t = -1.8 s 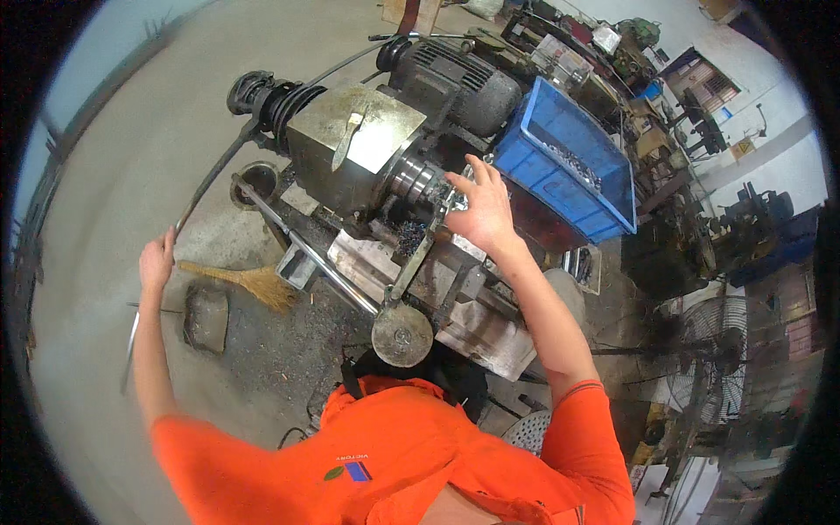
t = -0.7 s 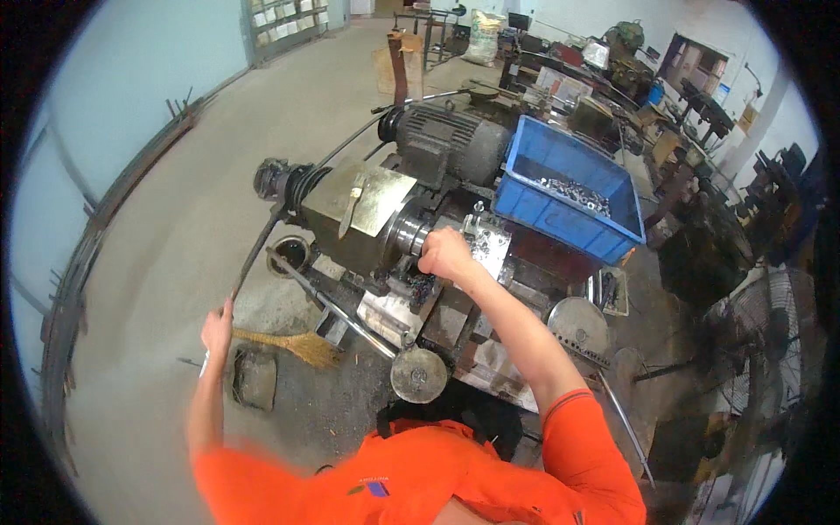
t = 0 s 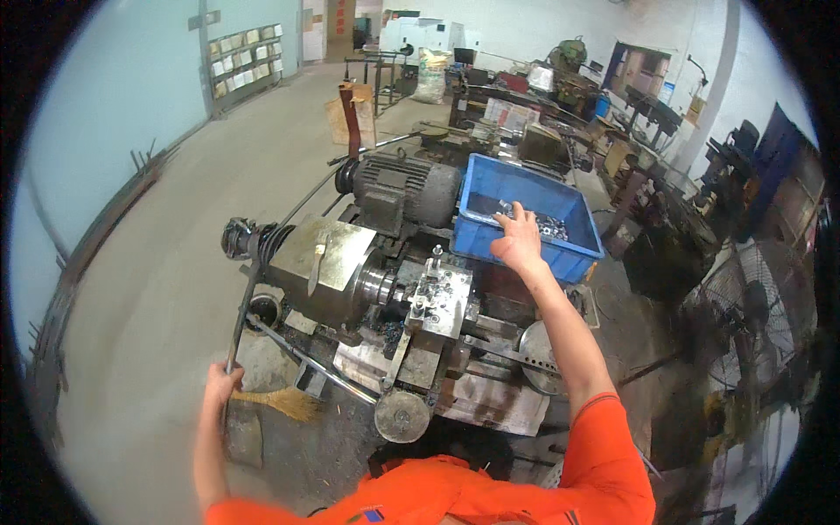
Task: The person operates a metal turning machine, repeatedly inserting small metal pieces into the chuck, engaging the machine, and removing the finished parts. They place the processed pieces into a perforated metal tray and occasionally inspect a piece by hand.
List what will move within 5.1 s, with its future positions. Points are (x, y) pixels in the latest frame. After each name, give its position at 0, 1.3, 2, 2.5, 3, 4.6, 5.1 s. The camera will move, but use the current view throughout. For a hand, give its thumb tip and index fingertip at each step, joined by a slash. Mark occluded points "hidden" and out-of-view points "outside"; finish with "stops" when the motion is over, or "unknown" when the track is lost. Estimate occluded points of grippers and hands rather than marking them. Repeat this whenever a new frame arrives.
long curved metal clamping lever: (240, 322) (223, 298) (224, 314) (229, 341) (230, 353) (192, 347) (196, 348)
small metal hex fitting: hidden hidden (582, 475) (598, 459) (435, 311) (397, 292) (397, 292)
left hand: (240, 373)/(239, 375) (217, 350)/(215, 349) (222, 348)/(221, 351) (233, 368)/(232, 367) (235, 395)/(223, 391) (182, 375)/(177, 375) (188, 378)/(184, 377)
right hand: (495, 247)/(493, 227) (586, 483)/(593, 479) (579, 481)/(584, 480) (600, 460)/(596, 456) (456, 332)/(440, 323) unknown

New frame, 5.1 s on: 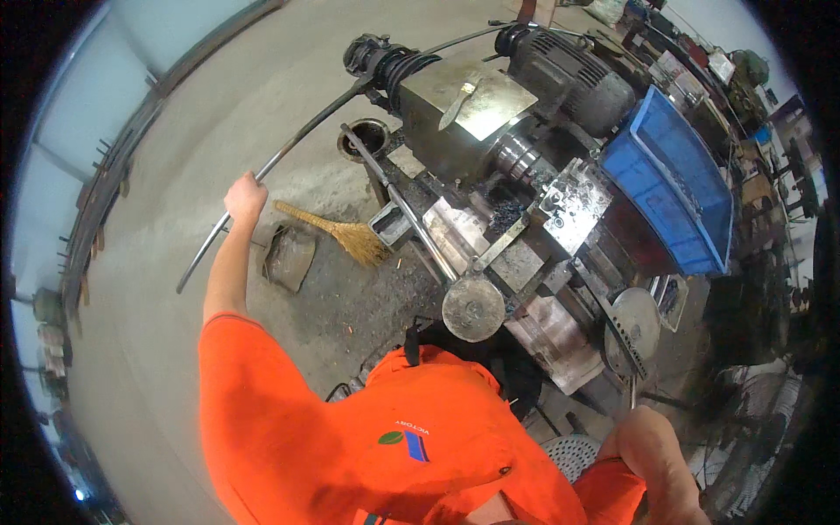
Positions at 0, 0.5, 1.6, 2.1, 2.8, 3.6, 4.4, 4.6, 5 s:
steel feed lever with large disc: (633, 394) (633, 394) (633, 394) (633, 394) (617, 434) (566, 418) (626, 446) stops
sliding steel tool block: (574, 206) (574, 206) (574, 206) (574, 206) (547, 196) (549, 190) (551, 189) (558, 191) (562, 195)
left hand: (257, 185)/(253, 183) (257, 188)/(251, 184) (367, 211)/(369, 207) (356, 213)/(359, 204) (387, 166)/(387, 172) (379, 165)/(380, 173) (381, 168)/(383, 174) stops

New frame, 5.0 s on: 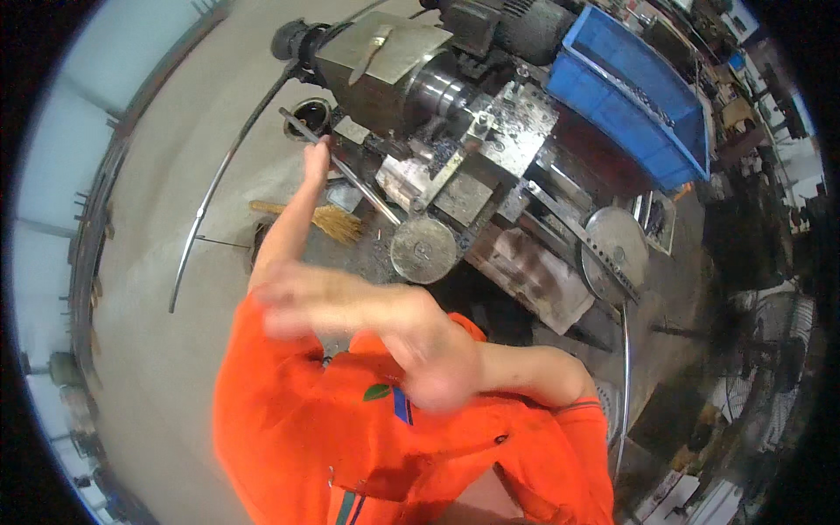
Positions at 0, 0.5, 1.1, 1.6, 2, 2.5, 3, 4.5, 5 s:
long curved metal clamping lever: (226, 164) (226, 164) (226, 164) (226, 164) (226, 164) (226, 164) (226, 164) (237, 164) (261, 145)
small metal hex fitting: (467, 109) (467, 109) (467, 109) (467, 109) (467, 109) (467, 109) (467, 109) (458, 104) (526, 94)
left hand: (330, 138)/(336, 148) (330, 139)/(337, 149) (330, 137)/(341, 143) (330, 137)/(341, 142) (315, 155)/(323, 160) (351, 192)/(339, 192) (348, 199)/(338, 192) (222, 189)/(226, 209) (264, 188)/(255, 190)
right hand: (410, 448)/(301, 420) (506, 494)/(408, 505) (478, 447)/(437, 456) (496, 390)/(452, 377) (509, 348)/(490, 329) (501, 339)/(487, 317) (628, 374)/(619, 356) (456, 122)/(457, 117) (530, 101)/(533, 100)

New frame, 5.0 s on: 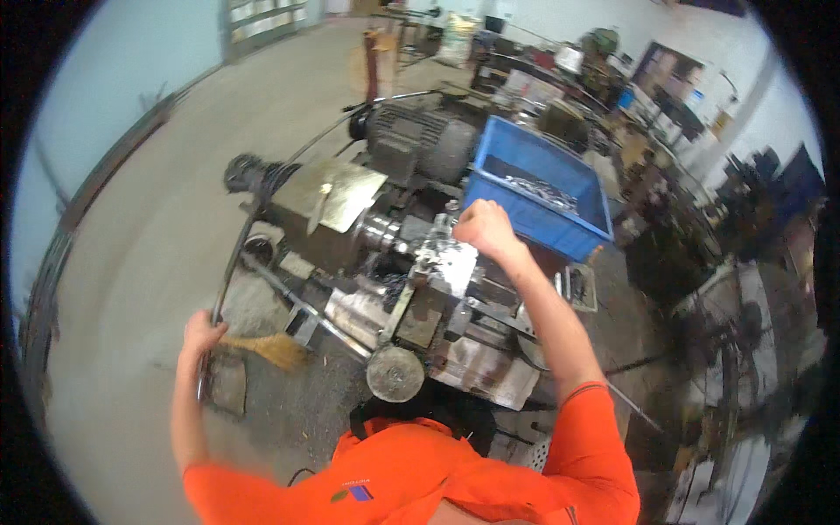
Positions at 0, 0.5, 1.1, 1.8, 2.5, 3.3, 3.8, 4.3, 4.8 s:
long curved metal clamping lever: (226, 282) (236, 258) (224, 242) (213, 238) (216, 242) (230, 265) (229, 282) (226, 293) (200, 278)
small metal hex fitting: hidden hidden hidden (590, 473) (588, 462) (594, 447) (466, 269) (406, 241) (409, 237)
left hand: (227, 323)/(218, 325) (229, 296)/(229, 299) (211, 284)/(216, 283) (201, 278)/(204, 279) (205, 286)/(204, 282) (225, 296)/(223, 297) (227, 323)/(216, 314) (222, 349)/(212, 343) (172, 328)/(167, 324)
right hand: (462, 230)/(464, 227) (552, 302)/(548, 280) (584, 465)/(584, 467) (591, 474)/(589, 477) (589, 465)/(589, 465) (593, 454)/(591, 450) (481, 301)/(464, 280) (408, 257)/(408, 251) (409, 249)/(415, 247)

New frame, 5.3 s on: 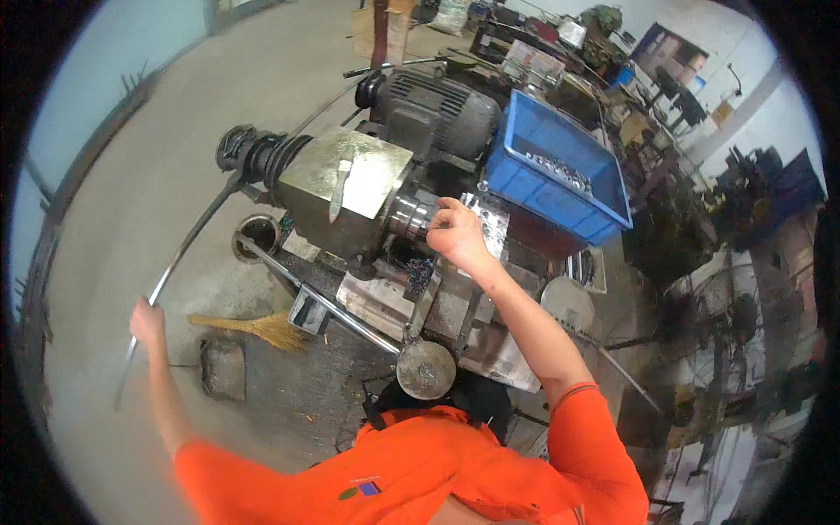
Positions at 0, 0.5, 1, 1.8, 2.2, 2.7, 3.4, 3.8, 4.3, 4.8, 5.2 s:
long curved metal clamping lever: (177, 256) (186, 282) (182, 283) (238, 343) stops
small metal hex fitting: (437, 222) (433, 229) (426, 228) (488, 346) (492, 358) (487, 362) (487, 360) (491, 359) (485, 367) stops
left hand: (151, 306)/(147, 306) (168, 322)/(164, 324) (169, 322)/(164, 325) (406, 360)/(406, 307) (474, 369)/(480, 324) (472, 374)/(473, 325) (471, 371)/(476, 329) (456, 362)/(456, 321) (464, 362)/(465, 336) (459, 366)/(464, 336) (461, 370)/(467, 337)
right hand: (437, 238)/(436, 230) (487, 262)/(483, 251) (429, 246)/(423, 238) (545, 348)/(484, 354) (561, 361)/(485, 364) (539, 361)/(486, 361) (497, 386)/(481, 374) (483, 408)/(478, 367) (478, 412)/(471, 376) (484, 413)/(480, 376) (487, 412)/(484, 375)

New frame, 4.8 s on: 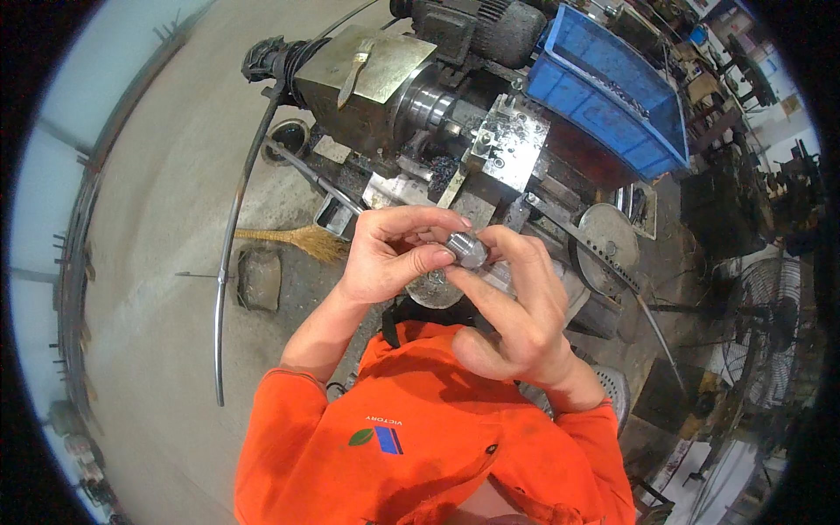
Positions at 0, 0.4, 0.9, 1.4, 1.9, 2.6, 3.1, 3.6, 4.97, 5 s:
small metal hex fitting: (467, 249) (470, 251) (478, 249) (474, 248) (529, 211) (523, 208) (510, 223) (612, 319) hidden hidden
left hand: (449, 256)/(460, 221) (450, 262)/(462, 222) (459, 264)/(469, 219) (467, 257)/(471, 218) (513, 200)/(528, 183) (503, 178)/(521, 179) (463, 191)/(473, 182) (363, 185)/(364, 179) (355, 181)/(355, 178) (359, 179)/(358, 176)
right hand: (471, 322)/(468, 269) (475, 321)/(473, 268) (483, 318)/(483, 265) (507, 314)/(477, 269) (640, 249)/(551, 235) (647, 245)/(554, 219) (567, 271)/(526, 245) (594, 332)/(603, 320) (601, 280)/(609, 272) (601, 281)/(609, 273)

